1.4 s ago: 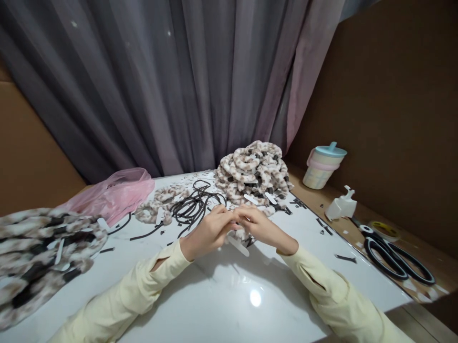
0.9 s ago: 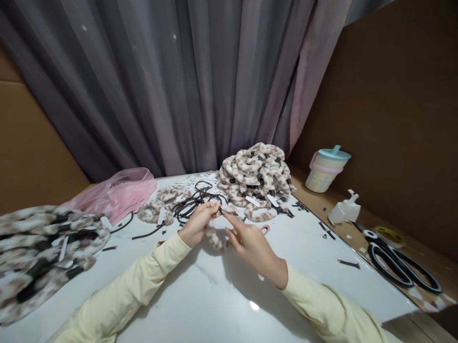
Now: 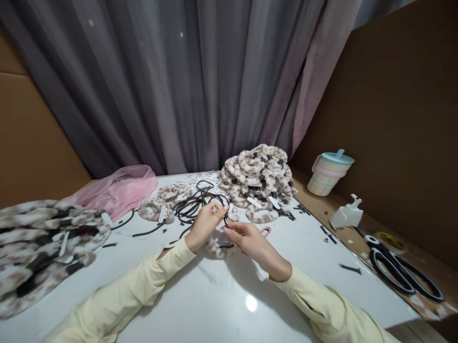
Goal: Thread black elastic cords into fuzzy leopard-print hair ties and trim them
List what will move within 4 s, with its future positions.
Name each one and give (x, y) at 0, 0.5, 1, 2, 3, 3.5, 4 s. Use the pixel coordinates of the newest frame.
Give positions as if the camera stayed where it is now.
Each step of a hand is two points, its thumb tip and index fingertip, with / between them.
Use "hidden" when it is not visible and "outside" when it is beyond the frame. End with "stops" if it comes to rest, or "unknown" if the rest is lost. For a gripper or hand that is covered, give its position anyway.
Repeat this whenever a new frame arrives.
fuzzy leopard-print hair tie: (220, 243) (223, 243) (229, 254) (221, 232) (222, 230) (224, 229) (227, 230)
short black elastic cord: (226, 224) (230, 229) (242, 235) (219, 205) (223, 210) (226, 225) (228, 224)
left hand: (229, 206)/(222, 215) (227, 211)/(226, 216) (235, 216)/(230, 224) (224, 200)/(218, 210) (227, 203)/(220, 210) (230, 211)/(226, 216) (231, 208)/(228, 210)
right hand: (224, 227)/(228, 237) (234, 233)/(239, 244) (239, 216)/(244, 227) (228, 227)/(227, 217) (232, 228)/(228, 221) unknown

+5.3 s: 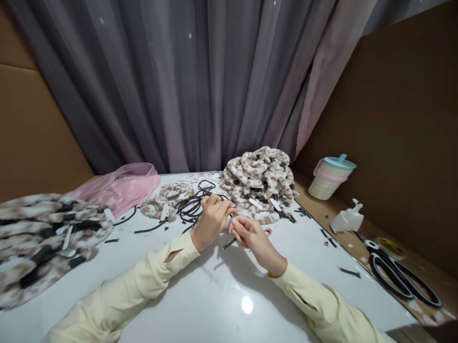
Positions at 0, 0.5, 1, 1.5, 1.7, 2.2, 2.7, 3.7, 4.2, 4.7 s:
fuzzy leopard-print hair tie: (229, 225) (231, 227) (234, 242) (231, 245) (228, 226) (210, 246) (202, 234) stops
short black elastic cord: (230, 241) (231, 217) (237, 220) (237, 221) (237, 202) (220, 231) (214, 215) (203, 223) (201, 232) (196, 236)
left hand: (233, 207)/(232, 211) (232, 208)/(229, 217) (238, 211)/(233, 223) (238, 211)/(231, 220) (229, 203)/(224, 214) (196, 243)/(206, 251) (200, 225)/(193, 236) (199, 220)/(200, 218) (198, 218)/(197, 228) (197, 220)/(197, 231)
right hand: (231, 218)/(232, 232) (237, 222)/(235, 232) (240, 210)/(248, 222) (242, 208)/(242, 214) (242, 210)/(240, 209) (203, 247)/(206, 252) (203, 228)/(210, 238) (203, 227)/(198, 221) (202, 225)/(200, 220) (202, 230)/(201, 225)

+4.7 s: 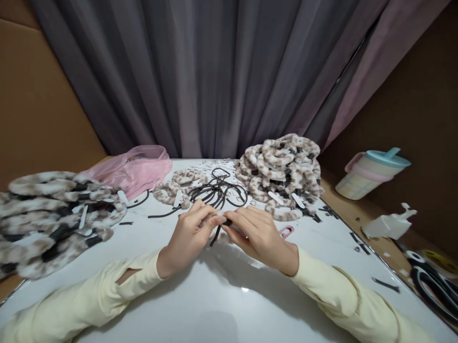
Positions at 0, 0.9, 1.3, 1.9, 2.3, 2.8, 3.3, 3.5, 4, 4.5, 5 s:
fuzzy leopard-print hair tie: (221, 232) (219, 239) (221, 248) (223, 247) (219, 248) (221, 246) (221, 240) (219, 240) (221, 244) (221, 240) (219, 243)
short black elastic cord: (218, 232) (220, 224) (228, 214) (228, 221) (226, 220) (229, 221) (227, 219) (223, 225) (226, 221) (225, 214) (225, 214)
right hand: (225, 227)/(224, 221) (226, 227)/(217, 226) (229, 214)/(229, 221) (227, 212)/(234, 207) (222, 222)/(219, 222) (229, 221)/(221, 223) (236, 223)/(221, 221) (234, 220)/(221, 219) (235, 220)/(222, 219) (233, 217)/(220, 210) (232, 225)/(220, 224)

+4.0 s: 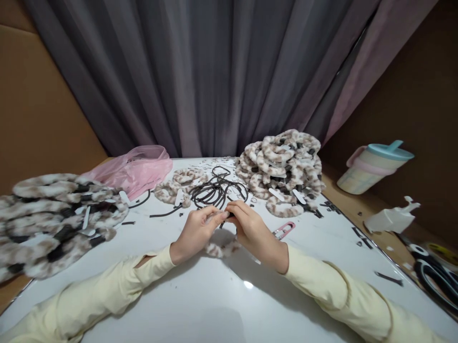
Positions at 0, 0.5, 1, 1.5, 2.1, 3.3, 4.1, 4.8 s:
fuzzy leopard-print hair tie: (222, 241) (222, 237) (219, 240) (222, 241) (227, 243) (230, 229) (236, 224) (228, 226)
short black elastic cord: (226, 218) (226, 211) (225, 211) (227, 216) (233, 217) (243, 230) (242, 229) (240, 234)
right hand: (235, 217)/(222, 217) (233, 215)/(219, 207) (232, 222)/(220, 222) (237, 212)/(226, 217) (226, 210)/(233, 213) (251, 232)/(242, 220) (247, 237)/(241, 224) (246, 243)/(245, 226)

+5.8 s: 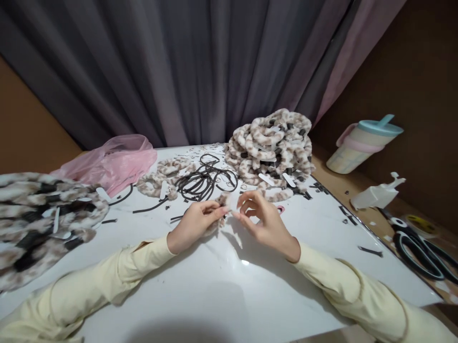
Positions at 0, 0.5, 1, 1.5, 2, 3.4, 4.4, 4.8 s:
fuzzy leopard-print hair tie: (222, 210) (225, 208) (220, 206) (221, 207) (219, 205) (217, 203) stops
small pink thread snips: (280, 210) (280, 210) (280, 210) (280, 210) (262, 221) (227, 235) stops
left hand: (231, 208)/(222, 221) (234, 206)/(225, 220) (229, 209)/(226, 225) (231, 211)/(228, 228) (230, 210)/(226, 226) (229, 210)/(223, 222) (228, 209)/(228, 219) (227, 207)/(227, 218)
right hand: (234, 216)/(236, 207) (214, 224)/(225, 244) (229, 228)/(236, 226) (230, 226)/(236, 235) (275, 217)/(263, 214) (235, 234)/(237, 243) (237, 232)/(236, 240) (235, 232)/(244, 250)

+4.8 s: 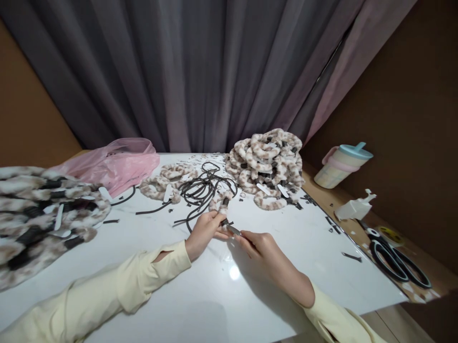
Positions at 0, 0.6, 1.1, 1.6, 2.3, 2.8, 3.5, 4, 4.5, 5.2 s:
small pink thread snips: (239, 234) (237, 233) (237, 231) (236, 231) (236, 231) (236, 231) (236, 230) (231, 226) (244, 222) (241, 226)
right hand: (238, 235)/(246, 252) (235, 232)/(247, 252) (237, 232)/(247, 250) (237, 233)/(246, 248) (236, 233)/(242, 248) (237, 232)/(241, 249) (235, 231)/(239, 247) (229, 226)/(231, 245) (239, 225)/(250, 237) (238, 229)/(245, 240)

